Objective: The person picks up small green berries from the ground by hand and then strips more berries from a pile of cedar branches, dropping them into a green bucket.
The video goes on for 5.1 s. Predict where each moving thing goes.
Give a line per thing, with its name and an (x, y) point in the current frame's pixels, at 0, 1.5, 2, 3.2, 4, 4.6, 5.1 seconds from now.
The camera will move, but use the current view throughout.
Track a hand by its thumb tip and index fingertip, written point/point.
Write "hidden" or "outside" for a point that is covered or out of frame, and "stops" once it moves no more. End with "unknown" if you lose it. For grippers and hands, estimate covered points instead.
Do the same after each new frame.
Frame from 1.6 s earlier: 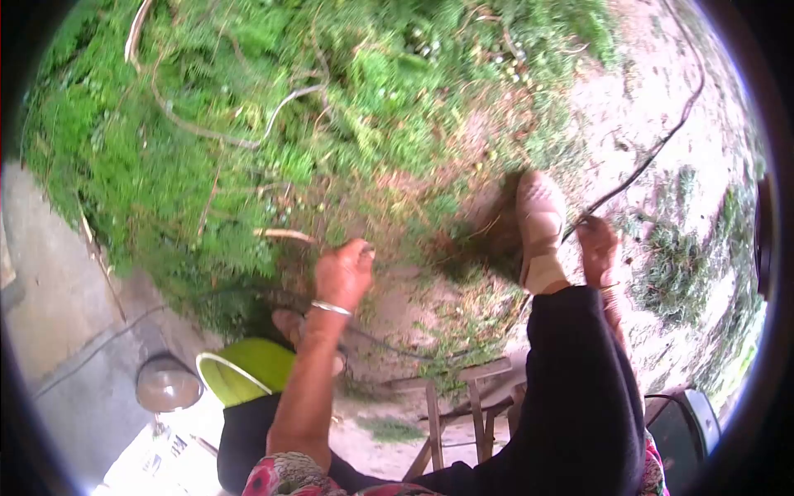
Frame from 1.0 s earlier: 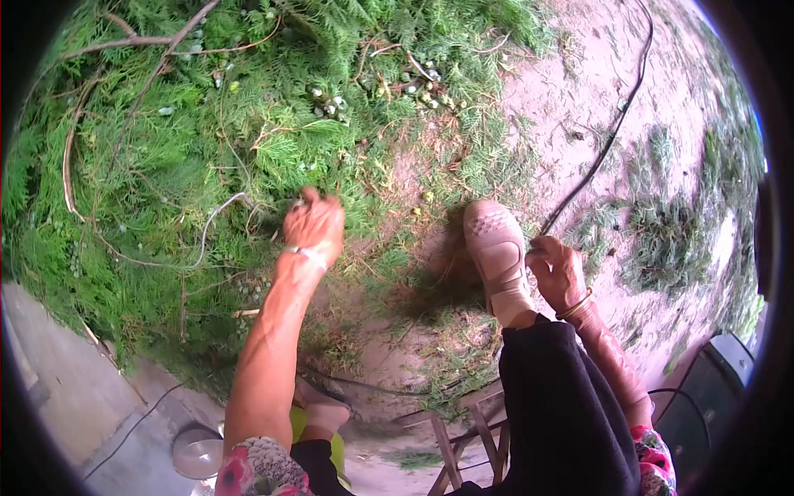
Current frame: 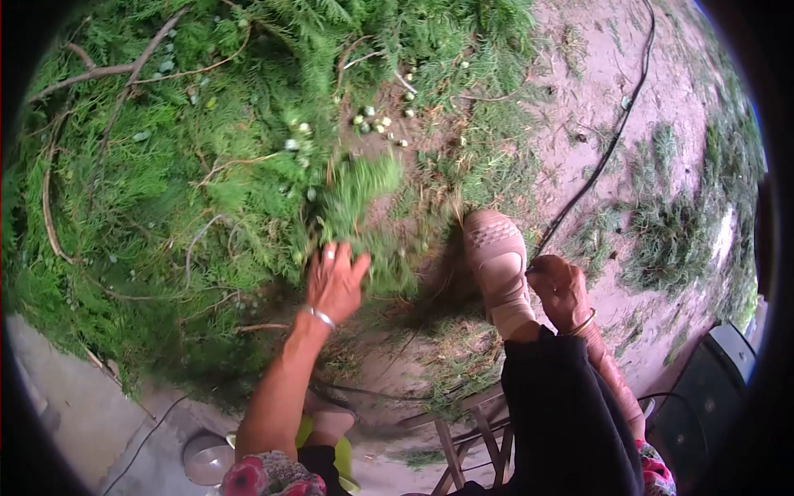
handful of green berries: hidden hidden hidden (343, 283) (372, 313) (455, 292) (470, 294)
loose cedar foliage: (356, 198) (331, 162) hidden hidden hidden hidden hidden
left hand: (347, 281)/(363, 260) (333, 243)/(324, 222) (397, 151)/(397, 128) (341, 295)/(326, 286) (333, 318)/(351, 308) (397, 323)/(398, 285) (380, 250)/(373, 246)
right hand: (536, 277)/(536, 266) (526, 272)/(527, 258) (535, 268)/(537, 254) (493, 279)/(495, 263) (437, 269)/(428, 279) (456, 278)/(449, 274) (468, 270)/(452, 272)

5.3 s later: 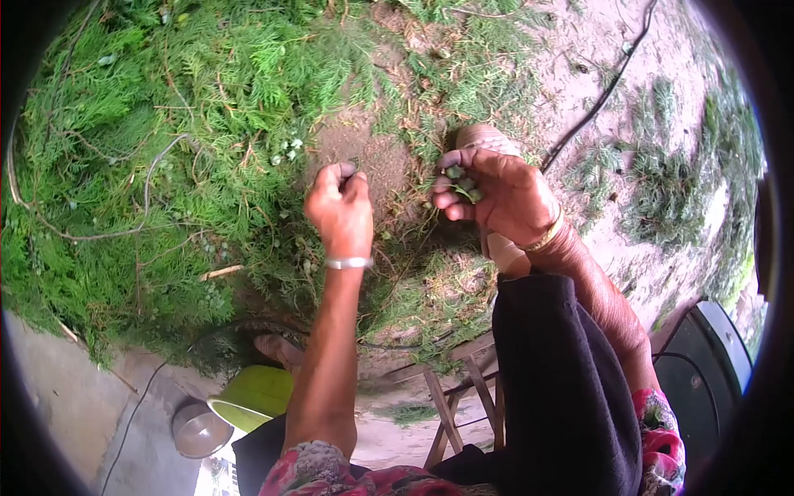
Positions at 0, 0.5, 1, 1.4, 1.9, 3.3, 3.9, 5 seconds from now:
handful of green berries: (463, 184) (459, 195) (505, 185) (518, 184) (518, 191) (487, 196) stops
left hand: (362, 176)/(359, 170) (441, 200)/(439, 193) (420, 124)/(418, 86) (456, 63)/(443, 47) (457, 63)/(449, 58) (415, 195)/(405, 184) (305, 147)/(294, 128) (338, 214)/(331, 200)
right hand: (477, 158)/(445, 165) (468, 173)/(453, 170) (495, 152)/(492, 167) (511, 157)/(508, 175) (509, 166)/(509, 180) (483, 163)/(473, 182) (477, 170)/(473, 187) (477, 174)/(472, 188)

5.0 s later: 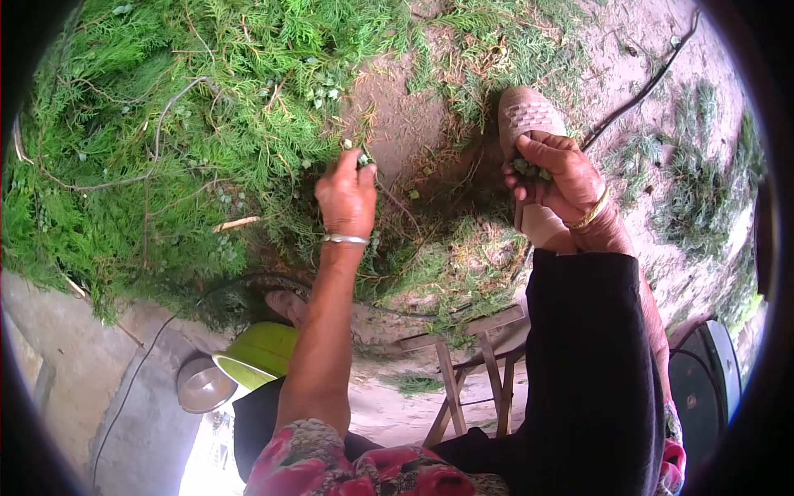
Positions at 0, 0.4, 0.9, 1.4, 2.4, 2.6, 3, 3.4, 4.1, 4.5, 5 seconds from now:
handful of green berries: (530, 169) (530, 169) (548, 146) (550, 153) (546, 157) (539, 161) (532, 168) (534, 168) (536, 166) (516, 178) (492, 482)
small cedar sprig: (363, 161) (369, 176) (485, 151) (546, 152) (469, 176) hidden hidden hidden hidden hidden hidden
left hand: (366, 167)/(359, 152) (348, 165)/(364, 155) (466, 146)/(483, 123) (553, 153)/(562, 130) (481, 152)/(452, 101) (438, 119)/(430, 103) (370, 143)/(362, 148) (341, 146)/(340, 137) (483, 185)/(473, 165) (400, 202)/(399, 202) (287, 471)/(288, 470)
right hand: (522, 137)/(515, 151) (526, 138)/(516, 152) (518, 149)/(517, 140) (552, 117)/(538, 103) (541, 135)/(533, 130) (533, 142)/(524, 141) (527, 145)/(523, 148) (525, 144)/(519, 147) (532, 131)/(514, 138) (506, 144)/(499, 157) outside/(405, 462)

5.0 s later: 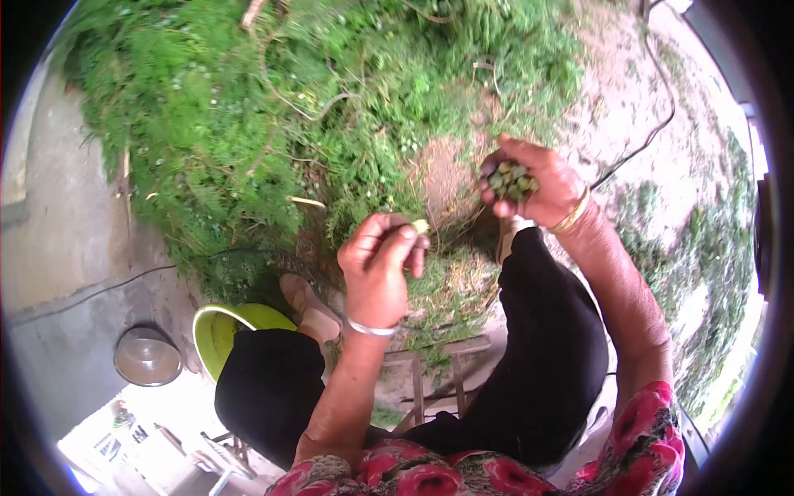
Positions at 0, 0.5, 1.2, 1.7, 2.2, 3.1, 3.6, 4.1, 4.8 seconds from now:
handful of green berries: (511, 181) (285, 415) hidden hidden hidden hidden hidden hidden hidden
leafy cedar branch: hidden hidden hidden hidden hidden hidden (307, 262) (342, 207) (80, 383)
left hand: (411, 232)/(413, 230) (314, 392)/(299, 386) (329, 330)/(330, 329) (414, 278)/(416, 254) (357, 257)/(356, 264) (326, 206)/(319, 211) (390, 248)/(366, 252) (374, 227)/(361, 231) (228, 248)/(220, 234)
right hand: (503, 137)/(493, 164) (233, 387)/(242, 372) (209, 316)/(238, 310) (390, 223)/(395, 225) (389, 204)/(406, 218) (353, 223)/(372, 214) (372, 235)/(374, 215) (382, 233)/(388, 209) (243, 301)/(278, 277)

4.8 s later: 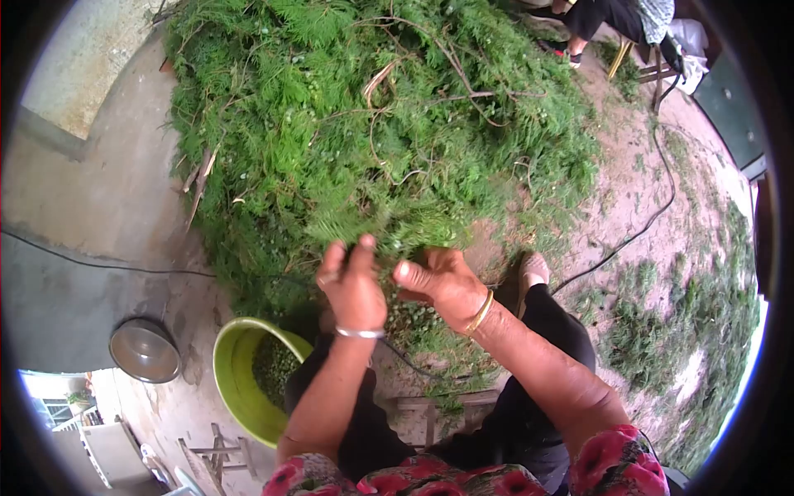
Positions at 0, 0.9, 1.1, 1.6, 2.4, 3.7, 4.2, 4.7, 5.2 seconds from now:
leafy cedar branch: (397, 228) (387, 206) (364, 226) (391, 215) (394, 210) (360, 269) (358, 272) (365, 272) (365, 277)
handful of green berries: hidden hidden hidden (376, 248) (366, 254) (291, 243) hidden hidden hidden
left hand: (369, 243)/(359, 234) (386, 251)/(377, 241) (395, 241)/(383, 238) (376, 249)/(378, 241) (360, 249)/(372, 244) (287, 232)/(296, 233) (352, 271)/(353, 252) (354, 265)/(355, 258) (334, 265)/(343, 247)
right hand: (394, 269)/(399, 270) (408, 249)/(406, 225) (409, 255)/(399, 238) (404, 247)/(403, 229) (419, 244)/(417, 227) (421, 279)/(396, 243) (406, 284)/(398, 246) stops

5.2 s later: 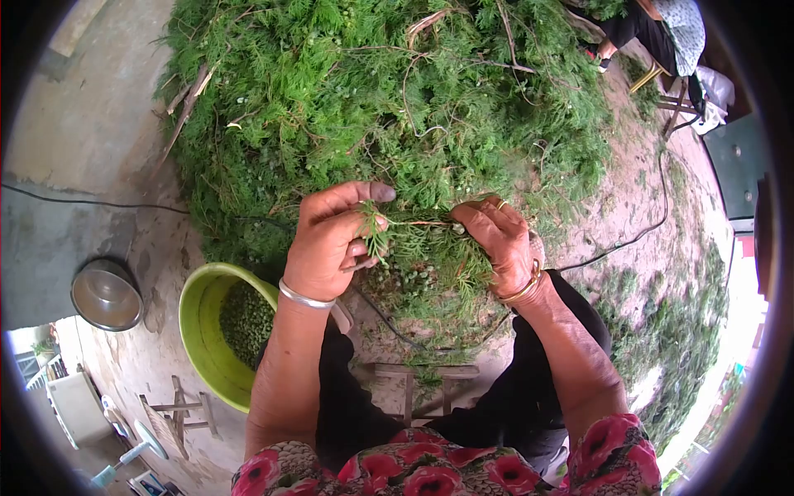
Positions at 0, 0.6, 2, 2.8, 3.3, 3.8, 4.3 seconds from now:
leafy cedar branch: (440, 242) (462, 204) (453, 218) (439, 238) (449, 234) (450, 224) (458, 230)
handful of green berries: hidden (315, 187) (330, 228) (369, 223) (389, 221) hidden hidden
left hand: (377, 218)/(387, 197) (290, 171)/(319, 172) (322, 200)/(340, 198) (417, 210)/(419, 207) (383, 190)/(399, 184) (422, 213)/(418, 201) (427, 212)/(428, 202)
right hand: (458, 259)/(457, 208) (477, 226)/(486, 183) (478, 227)/(477, 186) (462, 241)/(448, 209) (470, 241)/(462, 198) (457, 237)/(462, 197) (457, 237)/(454, 203)

